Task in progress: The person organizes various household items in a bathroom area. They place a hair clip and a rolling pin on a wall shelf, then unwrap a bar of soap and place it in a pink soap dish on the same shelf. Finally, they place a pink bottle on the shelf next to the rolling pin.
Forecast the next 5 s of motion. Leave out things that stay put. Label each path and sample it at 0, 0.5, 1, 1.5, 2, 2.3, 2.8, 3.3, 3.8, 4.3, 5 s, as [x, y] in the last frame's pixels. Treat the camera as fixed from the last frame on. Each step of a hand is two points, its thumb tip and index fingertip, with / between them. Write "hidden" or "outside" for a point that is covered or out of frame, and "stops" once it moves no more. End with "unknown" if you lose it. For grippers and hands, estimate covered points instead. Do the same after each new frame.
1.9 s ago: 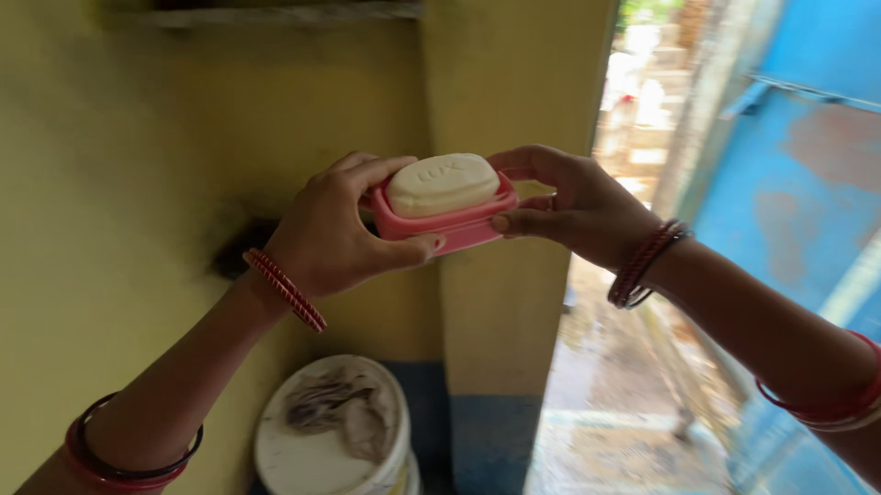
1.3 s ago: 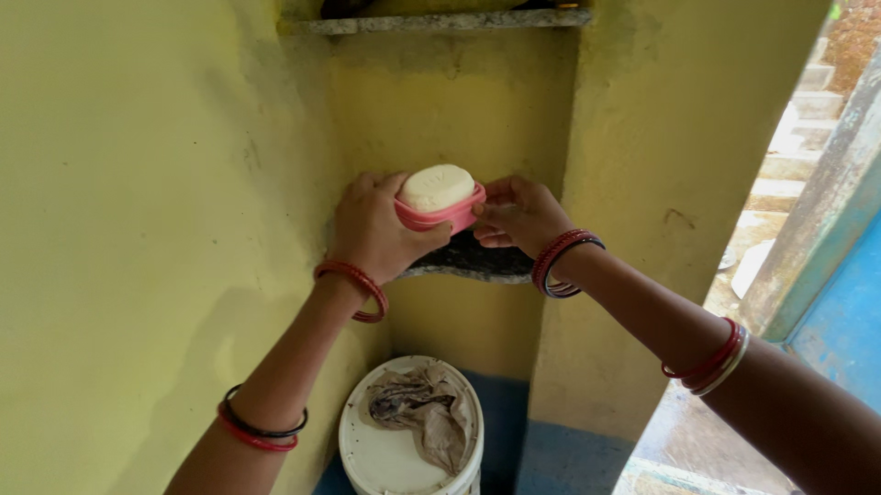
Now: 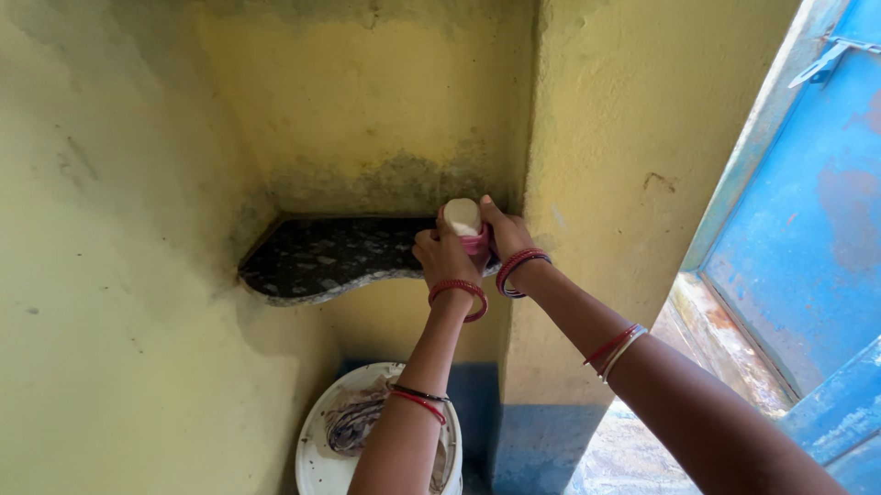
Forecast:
white soap bar: [463, 216] [468, 232] [543, 265] hidden hidden hidden hidden hidden hidden hidden hidden
pink soap dish: [468, 237] [476, 257] [539, 286] hidden hidden hidden hidden hidden hidden hidden hidden
left hand: [485, 251]/[441, 210] [494, 273]/[461, 226] [676, 407]/[672, 385] outside outside outside outside outside outside outside outside
right hand: [486, 196]/[475, 224] [491, 246]/[492, 240] [712, 387]/[703, 370] outside outside outside outside outside outside outside outside

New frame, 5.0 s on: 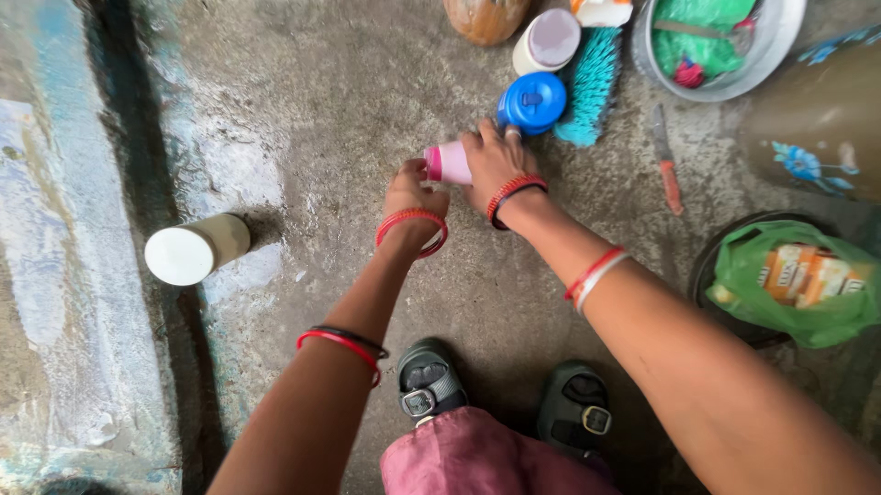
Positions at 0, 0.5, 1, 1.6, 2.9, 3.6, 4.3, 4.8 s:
pink bottle with dark pink cap: [457, 162] [491, 130] hidden hidden hidden hidden hidden hidden
left hand: [442, 195]/[425, 165] [401, 170]/[402, 104] unknown
right hand: [471, 185]/[465, 136] [510, 184]/[508, 95] unknown

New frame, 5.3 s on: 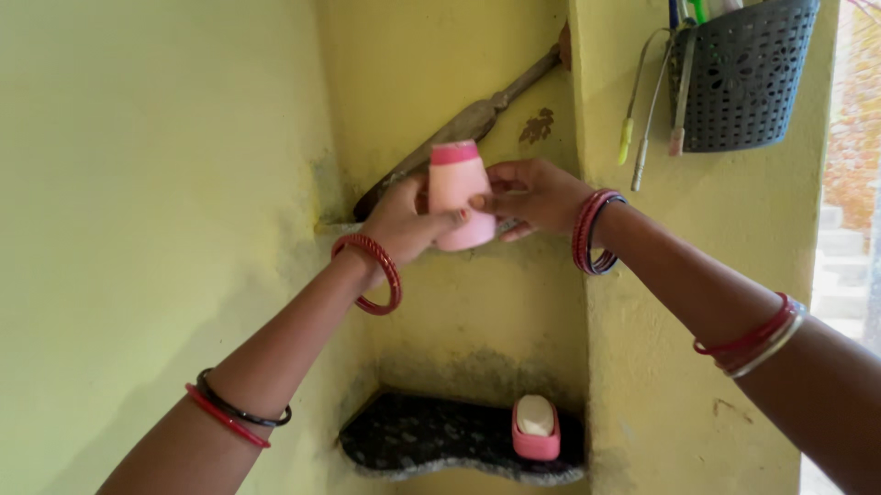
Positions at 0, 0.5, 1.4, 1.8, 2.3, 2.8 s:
pink bottle with dark pink cap: [460, 195] [409, 167] [422, 157] [428, 160] stops
left hand: [467, 218]/[460, 188] [462, 182]/[426, 122] [484, 177]/[442, 145] [484, 178]/[443, 157] [478, 167]/[441, 146] [403, 196]/[419, 202]
right hand: [477, 204]/[472, 195] [515, 170]/[513, 172] [520, 157]/[520, 158] [522, 158]/[521, 160] [530, 165]/[527, 165] [520, 215]/[514, 214]

